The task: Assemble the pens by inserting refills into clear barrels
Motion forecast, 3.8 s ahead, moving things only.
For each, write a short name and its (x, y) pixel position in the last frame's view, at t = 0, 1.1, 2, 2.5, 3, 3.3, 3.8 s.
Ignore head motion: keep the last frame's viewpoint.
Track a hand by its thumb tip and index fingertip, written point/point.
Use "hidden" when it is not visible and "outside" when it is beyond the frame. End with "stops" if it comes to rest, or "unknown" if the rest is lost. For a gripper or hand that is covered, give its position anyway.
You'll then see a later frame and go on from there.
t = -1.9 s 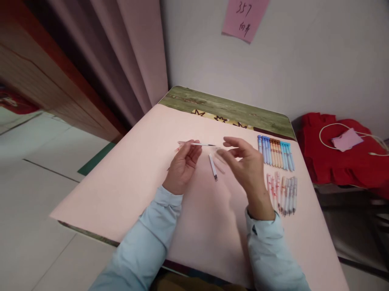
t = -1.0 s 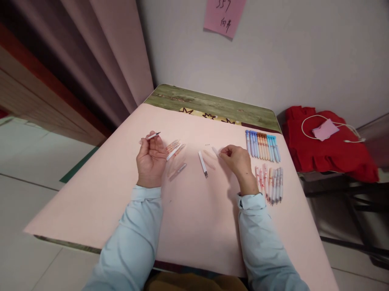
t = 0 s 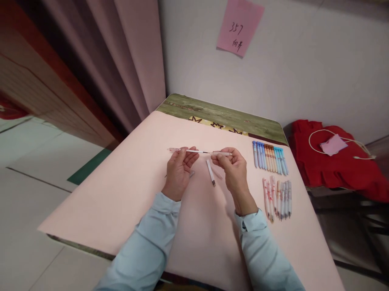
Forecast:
clear front pen barrel: (221, 154) (213, 157) (206, 156) (206, 157) (206, 158) stops
left hand: (185, 148)/(187, 149) (187, 147)/(188, 149) (193, 150)/(195, 151) stops
right hand: (218, 153)/(223, 152) (209, 160)/(214, 157) (207, 159)/(210, 156) (207, 160)/(210, 157) (206, 160)/(209, 163) (205, 160)/(209, 161) (208, 157)/(208, 168)

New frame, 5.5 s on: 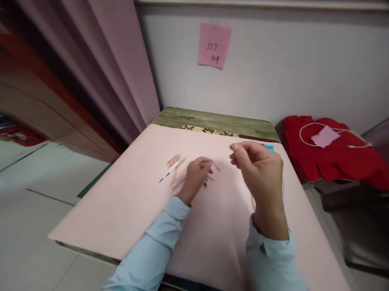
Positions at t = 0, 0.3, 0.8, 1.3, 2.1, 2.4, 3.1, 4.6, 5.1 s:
white pen refill: (170, 171) (170, 171) (173, 166) (174, 165) (169, 162) (157, 157) (159, 159) (192, 153) (209, 151)
clear front pen barrel: hidden (208, 175) (208, 175) (208, 175) (208, 175) (208, 175) (208, 172) (195, 165) (206, 162)
clear front pen barrel: hidden (214, 164) (214, 164) (214, 164) (208, 167) (204, 168) stops
left hand: (212, 163)/(211, 163) (152, 159)/(153, 159) (166, 173)/(165, 174) (169, 174)/(166, 175) (169, 169)/(166, 172) (160, 157)/(160, 160) (160, 158)/(161, 158) (173, 174)/(170, 177) (176, 171)/(172, 175)
right hand: (234, 146)/(230, 151) (222, 159)/(224, 164) (216, 169)/(219, 170) (214, 168)/(218, 170) (212, 166)/(214, 170) (216, 169)/(217, 172) (213, 175)/(212, 175) (192, 167)/(196, 165) (205, 163)/(209, 161)

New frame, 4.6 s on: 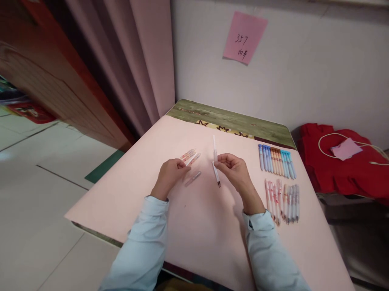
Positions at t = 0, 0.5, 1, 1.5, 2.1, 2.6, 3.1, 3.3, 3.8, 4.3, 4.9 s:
white pen refill: (215, 150) (231, 149) (204, 158) (199, 157) (206, 162) (213, 166) (197, 156) (180, 149) (212, 168) (207, 164) (164, 147)
clear front pen barrel: (216, 162) (226, 160) (204, 170) (201, 168) (206, 174) (211, 180) (198, 168) (182, 162) (209, 182) (204, 178) (168, 159)
white pen refill: (217, 175) (217, 175) (217, 175) (217, 175) (215, 168) (237, 146) (219, 173) stops
clear front pen barrel: (222, 166) (222, 166) (222, 166) (222, 166) (222, 166) (222, 166) (222, 166) (223, 166) (234, 153) (233, 158) hidden
left hand: (188, 168)/(186, 171) (193, 165)/(188, 168) (207, 165)/(205, 164) (202, 160)/(201, 162) (208, 166)/(208, 169) (214, 171)/(214, 173) (198, 159)/(198, 154) (182, 153)/(183, 148) (212, 172)/(214, 171) (207, 168)/(209, 167) (163, 148)/(167, 147)
right hand: (214, 164)/(216, 162) (226, 161)/(228, 159) (204, 173)/(206, 173) (217, 177)/(220, 180) (220, 175)/(217, 176) (236, 155)/(233, 150) (229, 168)/(229, 171) (227, 169)/(229, 170) (236, 154)/(236, 151) (237, 152)/(236, 154) (208, 171)/(206, 171)

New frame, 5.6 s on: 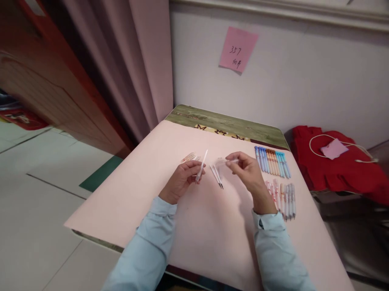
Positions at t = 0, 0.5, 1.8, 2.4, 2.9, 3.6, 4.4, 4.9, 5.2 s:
white pen refill: (202, 164) (214, 175) (214, 179) hidden hidden hidden hidden hidden hidden
clear front pen barrel: (199, 176) (207, 185) (208, 188) (210, 187) (211, 185) (210, 182) stops
gray patterned rear pen barrel: (232, 162) (236, 158) (227, 168) (223, 163) (221, 161) (219, 156) stops
left hand: (201, 167)/(204, 167) (212, 178)/(214, 178) (214, 182)/(215, 181) (214, 179)/(217, 177) (214, 177)/(216, 174) (214, 175)/(215, 171) (214, 175)/(215, 170) (214, 173)/(222, 181) (217, 182)/(212, 184)
right hand: (226, 163)/(227, 161) (235, 153)/(233, 157) (225, 161)/(226, 167) (216, 162)/(222, 169) (216, 167)/(213, 166) (215, 167)/(208, 164) (215, 166)/(207, 164) (216, 163)/(214, 165) (212, 167)/(217, 171)

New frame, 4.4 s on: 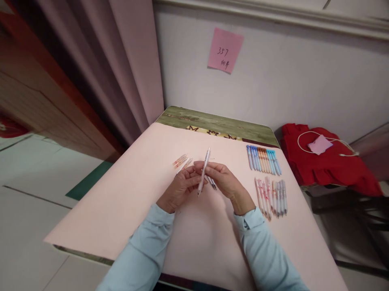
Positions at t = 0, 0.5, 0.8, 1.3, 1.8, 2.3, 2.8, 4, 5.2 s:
clear front pen barrel: (201, 186) (205, 184) (203, 184) (203, 182) (214, 203) (253, 204) hidden (256, 206) (256, 206)
gray patterned rear pen barrel: (207, 159) (211, 160) (209, 159) (206, 160) (212, 177) (252, 185) hidden (254, 188) (254, 188)
white pen refill: (183, 167) (183, 167) (183, 167) (183, 167) (183, 167) (183, 167) (183, 167) (180, 168) (171, 160)
left hand: (204, 177)/(206, 172) (205, 176)/(213, 183) (208, 185)/(203, 187) (208, 185)/(205, 186) (222, 193)/(217, 194) (258, 201)/(256, 201) unknown
right hand: (205, 168)/(197, 167) (206, 165)/(205, 167) (202, 169)/(208, 173) (201, 169)/(206, 174) (216, 159)/(220, 152) (209, 217)/(210, 225) (288, 161)/(278, 165) (222, 185)/(222, 189) (216, 190)/(213, 188)

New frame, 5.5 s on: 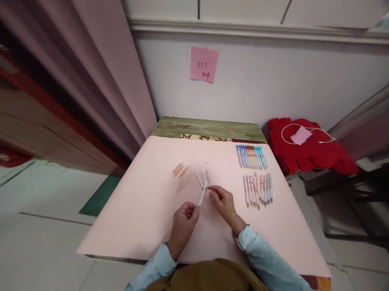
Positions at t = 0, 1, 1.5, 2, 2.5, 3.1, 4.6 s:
white pen refill: (202, 195) (212, 192) (216, 167) (201, 183) (184, 195) (187, 189) (179, 191)
peach tinted clear pen barrel: (183, 184) (181, 185) (188, 191) (194, 193) (185, 201) (187, 197) (182, 198)
left hand: (194, 205)/(193, 209) (181, 191)/(179, 190) (190, 195)/(189, 195) (194, 198)/(194, 198) (190, 205)/(187, 204) (192, 201)/(189, 199) (184, 199)/(185, 196)
right hand: (210, 191)/(208, 191) (211, 191)/(212, 188) (214, 169)/(213, 170) (202, 179)/(203, 181) (212, 181)/(213, 183) (211, 175)/(211, 175) (213, 181)/(216, 178)

